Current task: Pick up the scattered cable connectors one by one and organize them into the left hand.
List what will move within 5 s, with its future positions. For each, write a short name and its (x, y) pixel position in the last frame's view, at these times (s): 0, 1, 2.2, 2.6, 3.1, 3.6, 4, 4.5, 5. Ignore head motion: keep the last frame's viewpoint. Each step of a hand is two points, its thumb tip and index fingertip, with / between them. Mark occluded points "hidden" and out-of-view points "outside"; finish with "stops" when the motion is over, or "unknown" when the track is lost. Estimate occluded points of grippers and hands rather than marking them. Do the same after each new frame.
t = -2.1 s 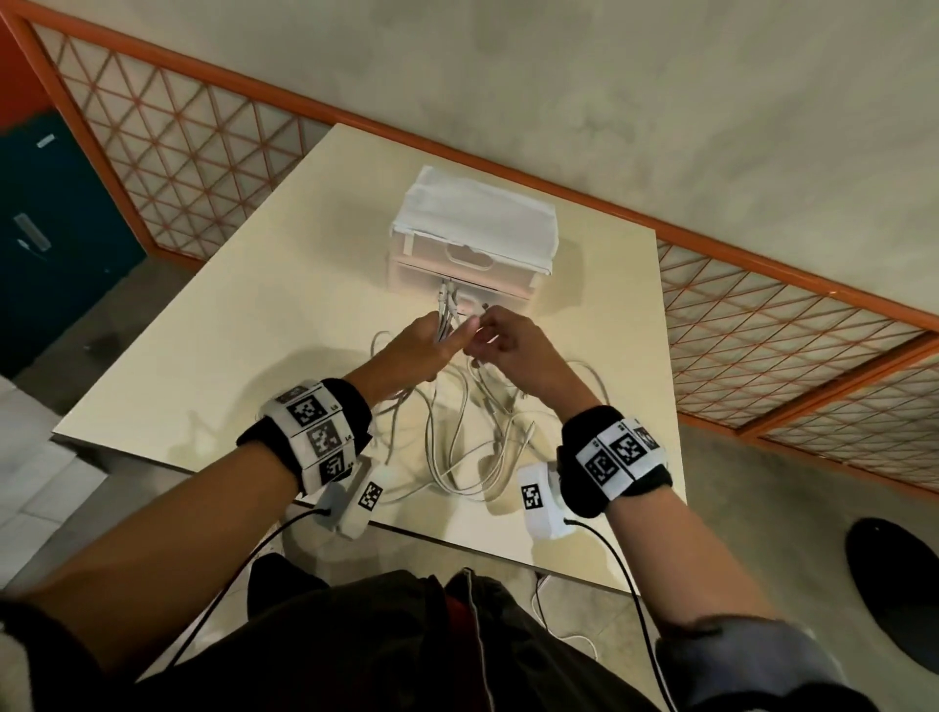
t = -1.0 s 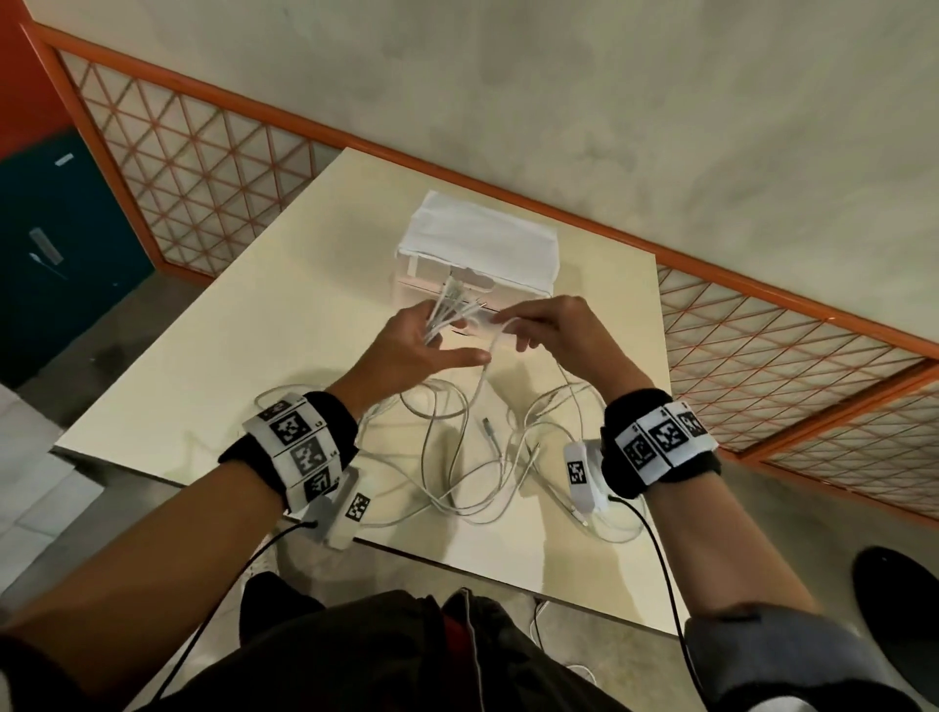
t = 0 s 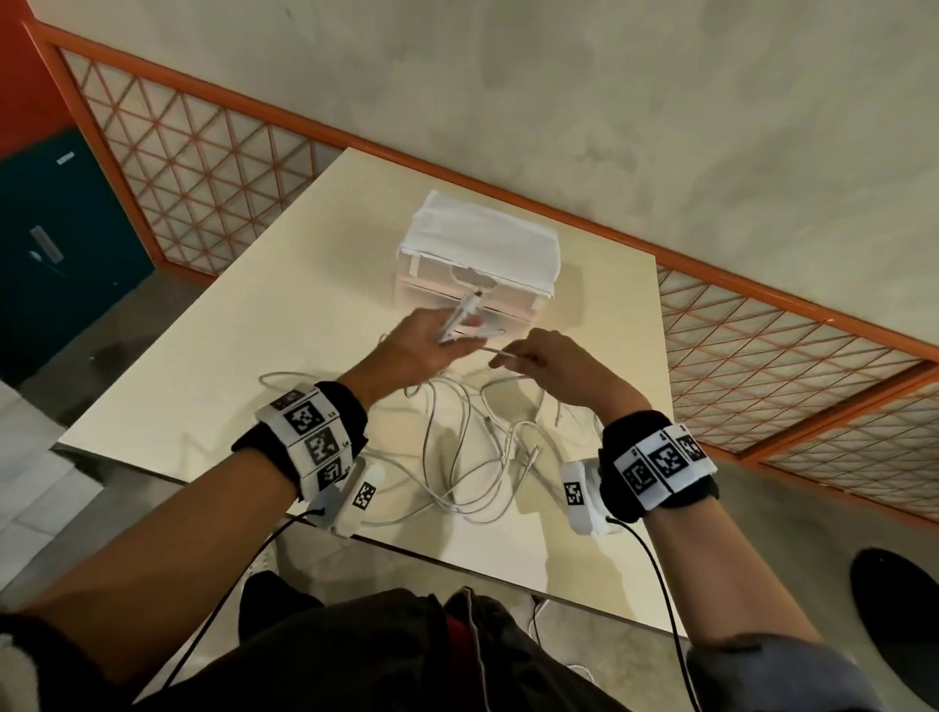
bunch of white cables: (462, 418) (455, 399) (458, 399) (459, 402) (452, 394) (456, 390) (443, 368) (437, 359) (456, 354)
left hand: (482, 339)/(478, 323) (401, 294)/(389, 315) (401, 292)/(387, 318) (446, 362)/(436, 357) (460, 316)/(463, 352) (478, 324)/(478, 359) (448, 266)/(454, 310) (432, 229)/(440, 275) (449, 231)/(447, 279)
right hand: (507, 355)/(496, 360) (601, 358)/(620, 367) (589, 330)/(585, 333) (492, 315)/(492, 325) (474, 299)/(483, 300) (481, 303)/(485, 294) (446, 362)/(438, 319) (409, 361)/(412, 364) (475, 362)/(498, 371)

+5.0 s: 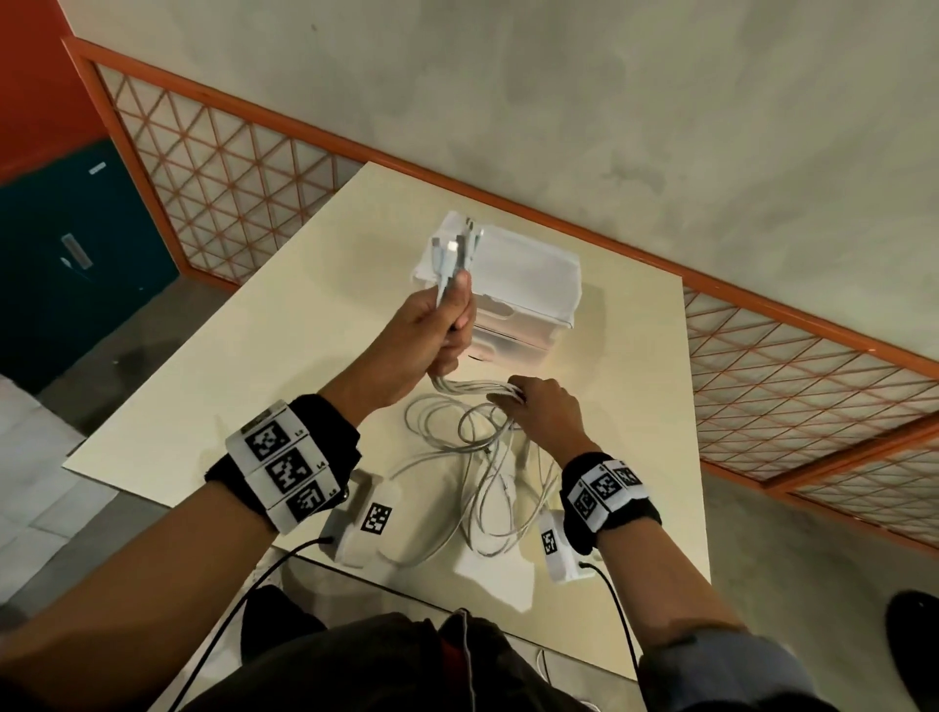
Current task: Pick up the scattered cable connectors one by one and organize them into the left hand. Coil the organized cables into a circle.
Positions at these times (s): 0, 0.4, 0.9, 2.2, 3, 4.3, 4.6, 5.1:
bunch of white cables: (467, 393) (473, 425) (474, 422) (472, 417) (467, 419) (463, 399) (479, 423) (495, 319)
left hand: (462, 271)/(457, 323) (479, 322)/(464, 370) (476, 326)/(479, 374) (475, 310)/(490, 353) (479, 322)/(472, 357) (446, 273)/(410, 307) (479, 380)/(458, 379) (431, 219)/(440, 221)
right hand: (488, 396)/(512, 406) (505, 307)/(487, 311) (504, 298)/(486, 299) (480, 291)/(475, 297) (477, 303)/(463, 282) (481, 401)/(509, 420) (482, 365)/(492, 375) (510, 383)/(509, 353)

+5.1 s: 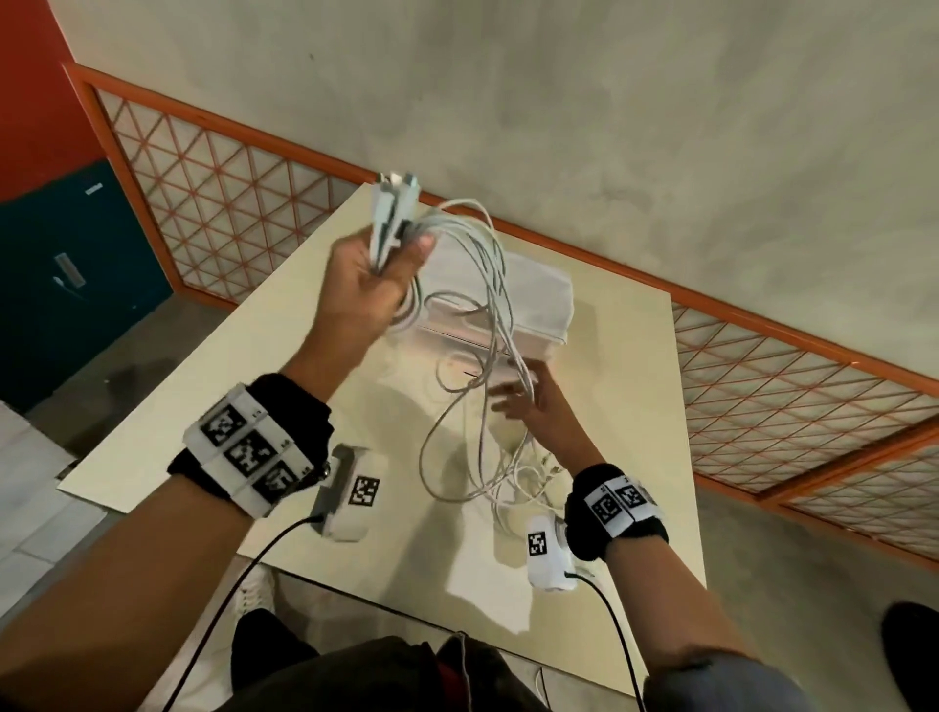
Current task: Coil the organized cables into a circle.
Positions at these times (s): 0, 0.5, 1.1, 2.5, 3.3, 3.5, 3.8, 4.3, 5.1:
bunch of white cables: (491, 338) (481, 344) (479, 343) (455, 321) (488, 365) (485, 369) (479, 355) (450, 350) (477, 419)
left hand: (431, 244)/(439, 246) (430, 239)/(436, 243) (440, 235)/(445, 235) (380, 205)/(375, 195) (437, 253)/(440, 249) (444, 254)/(444, 250) (401, 230)/(395, 230) (326, 275)/(312, 284) (476, 361)/(475, 383)
right hand: (506, 399)/(505, 371) (490, 483)/(498, 430) (472, 396)/(468, 374) (464, 438)/(480, 469) (501, 322)/(486, 337) (475, 369)/(466, 381) (497, 361)/(455, 433) (523, 417)/(536, 441) (468, 390)/(455, 383)

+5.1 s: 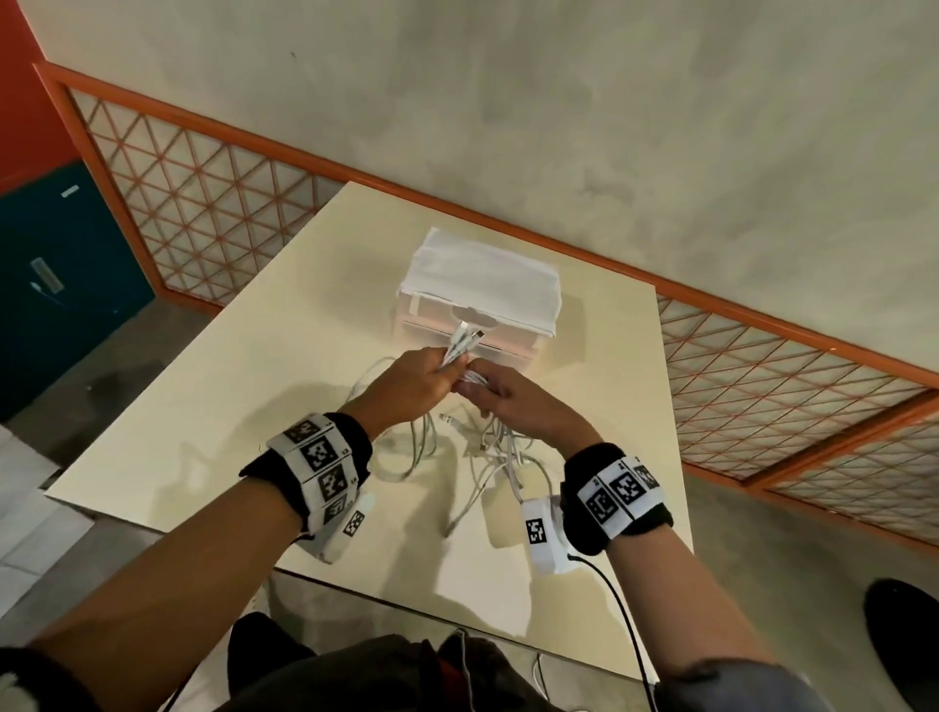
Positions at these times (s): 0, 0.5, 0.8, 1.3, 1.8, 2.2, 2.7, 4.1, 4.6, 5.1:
bunch of white cables: (469, 411) (434, 336) (429, 319) (466, 316) (463, 291) (464, 343) (432, 375) (446, 408) (449, 388) (444, 382)
left hand: (467, 355)/(466, 377) (404, 249)/(396, 284) (393, 236)/(384, 267) (453, 237)/(443, 275) (421, 205)/(414, 247) (446, 280)/(441, 305) (463, 259)/(463, 298) (443, 305)/(422, 357) (431, 247)/(413, 300) (458, 302)/(444, 326)
right hand: (459, 383)/(447, 377) (524, 406)/(518, 404) (545, 386)/(547, 391) (481, 415)/(530, 327) (497, 422)/(527, 442) (550, 431)/(572, 417) (414, 404)/(404, 356) (447, 306)/(463, 352) (483, 306)/(470, 369) (476, 306)/(437, 349)

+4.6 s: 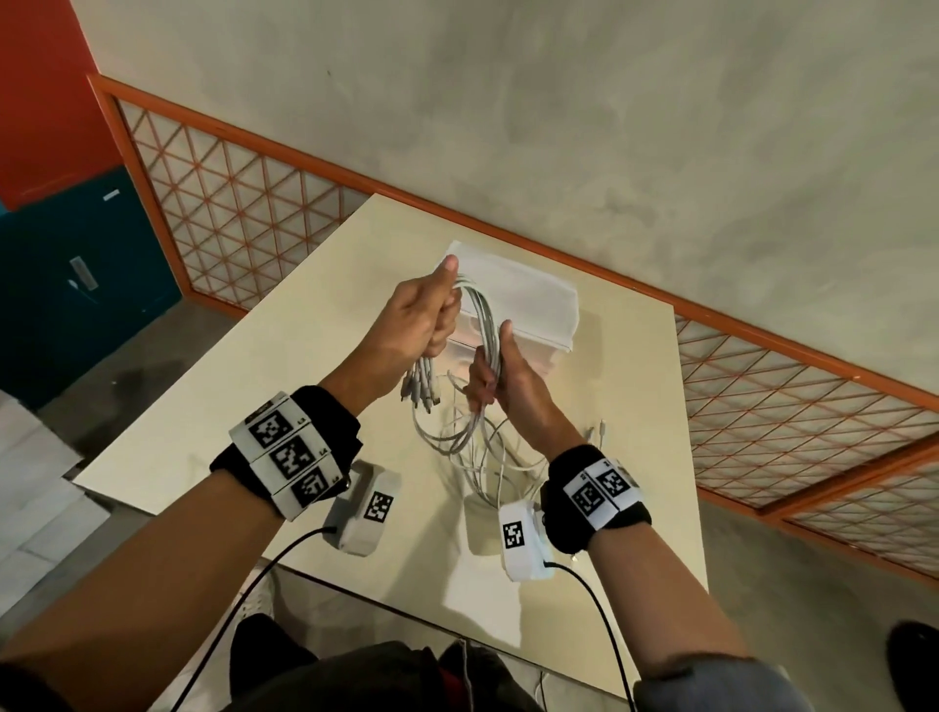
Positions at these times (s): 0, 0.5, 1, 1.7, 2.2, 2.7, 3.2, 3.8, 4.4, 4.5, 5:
bunch of white cables: (467, 396) (461, 391) (472, 387) (471, 415) (450, 374) (434, 364) (429, 383) (405, 363) (408, 354) (401, 359) (389, 342)
left hand: (456, 258)/(437, 308) (479, 312)/(464, 335) (489, 315)/(486, 341) (522, 363)/(513, 393) (467, 292)/(470, 327) (426, 268)/(427, 291) (384, 248)/(397, 279) (359, 196)/(375, 231) (363, 188)/(379, 226) (349, 178)/(365, 217) (320, 166)/(338, 210)
right hand: (503, 318)/(488, 379) (496, 318)/(455, 358) (489, 307)/(457, 337) (491, 290)/(505, 334) (440, 350)/(428, 364) (420, 365)/(425, 391) (422, 436)/(437, 452) (505, 444)/(497, 448) (502, 423)/(510, 408) (516, 411)/(509, 423) (569, 408)/(563, 437)

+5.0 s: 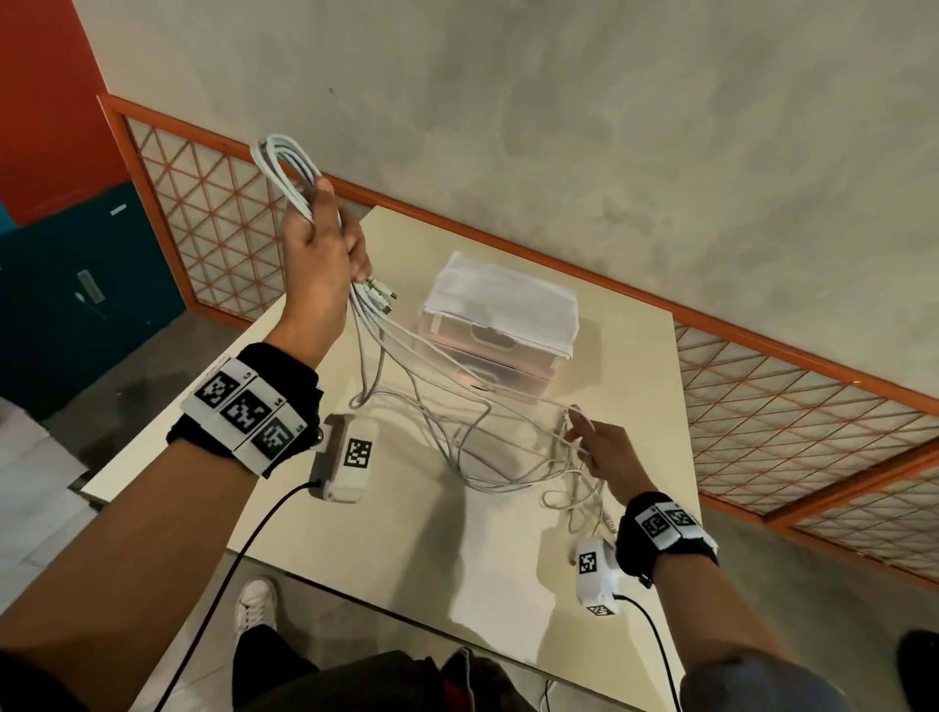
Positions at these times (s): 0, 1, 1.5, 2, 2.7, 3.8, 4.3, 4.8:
bunch of white cables: (393, 349) (416, 349) (408, 346) (412, 337) (414, 335) (416, 366) (427, 391) (459, 354)
left hand: (327, 181)/(345, 223) (389, 201)/(403, 243) (345, 194)/(361, 236) (350, 166)/(368, 207) (341, 155)/(358, 178) (446, 228)/(433, 268) (482, 266)/(464, 296) (497, 236)/(485, 277)
right hand: (570, 414)/(565, 443) (393, 422)/(399, 422) (443, 433)/(477, 441) (476, 422)/(498, 408) (512, 458)/(528, 445) (613, 419)/(579, 405) (572, 479)/(567, 454) (424, 438)/(404, 387)

